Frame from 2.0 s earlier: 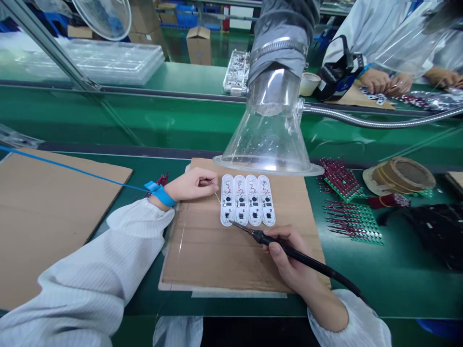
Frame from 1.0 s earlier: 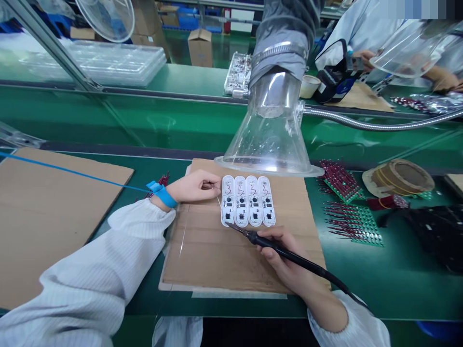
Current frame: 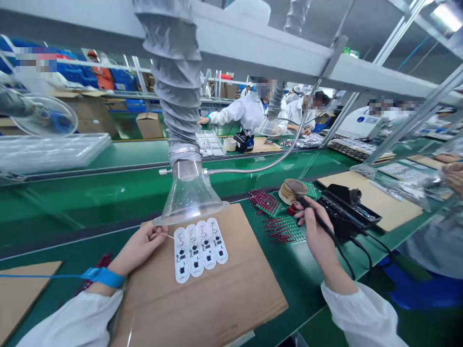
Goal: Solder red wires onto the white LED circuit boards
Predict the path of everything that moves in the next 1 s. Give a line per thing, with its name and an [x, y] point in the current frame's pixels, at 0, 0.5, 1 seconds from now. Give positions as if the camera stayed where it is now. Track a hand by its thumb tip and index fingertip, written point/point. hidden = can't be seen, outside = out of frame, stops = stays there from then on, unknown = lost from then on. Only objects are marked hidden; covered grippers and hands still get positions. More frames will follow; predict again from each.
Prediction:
black soldering iron: [315, 215] [258, 256] [264, 248]
silver solder wire: [166, 235] [134, 264] [143, 246]
left hand: [170, 232]/[167, 232] [123, 274]/[127, 285] [145, 251]/[144, 264]
right hand: [306, 207]/[302, 198] [249, 263]/[247, 250] [253, 256]/[252, 246]

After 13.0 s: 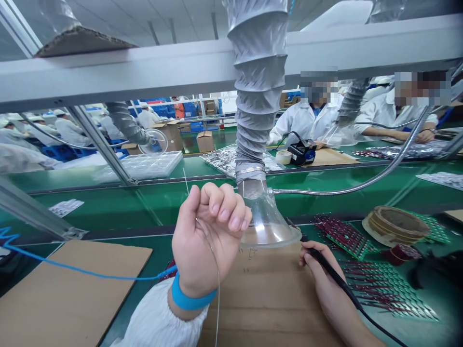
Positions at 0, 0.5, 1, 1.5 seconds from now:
left hand: [202, 177]/[208, 219] [201, 183]/[202, 227] [206, 186]/[215, 224] [206, 183]/[218, 218]

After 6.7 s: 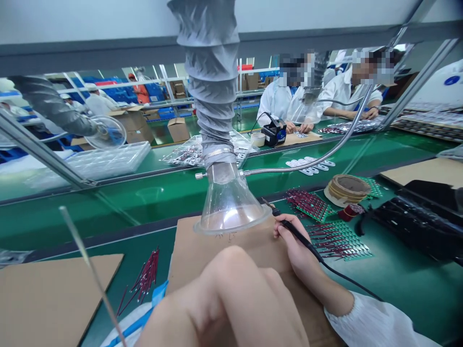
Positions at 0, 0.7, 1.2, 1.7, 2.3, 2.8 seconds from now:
black soldering iron: [297, 233] [297, 234] [285, 234] [273, 231] [272, 228] [276, 230]
silver solder wire: hidden hidden [220, 300] hidden hidden outside
right hand: [278, 225]/[276, 222] [277, 224]/[277, 222] [271, 228]/[270, 217] [262, 233]/[259, 219] [261, 232]/[258, 217] [261, 229]/[260, 215]

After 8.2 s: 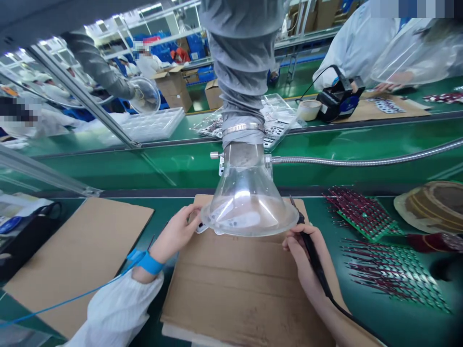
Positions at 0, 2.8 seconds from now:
black soldering iron: [311, 253] [285, 260]
white LED circuit board panel: [226, 220] [236, 231]
left hand: [207, 215]/[208, 211] [221, 219]/[221, 217]
right hand: [290, 231]/[292, 232] [273, 246]/[268, 229]

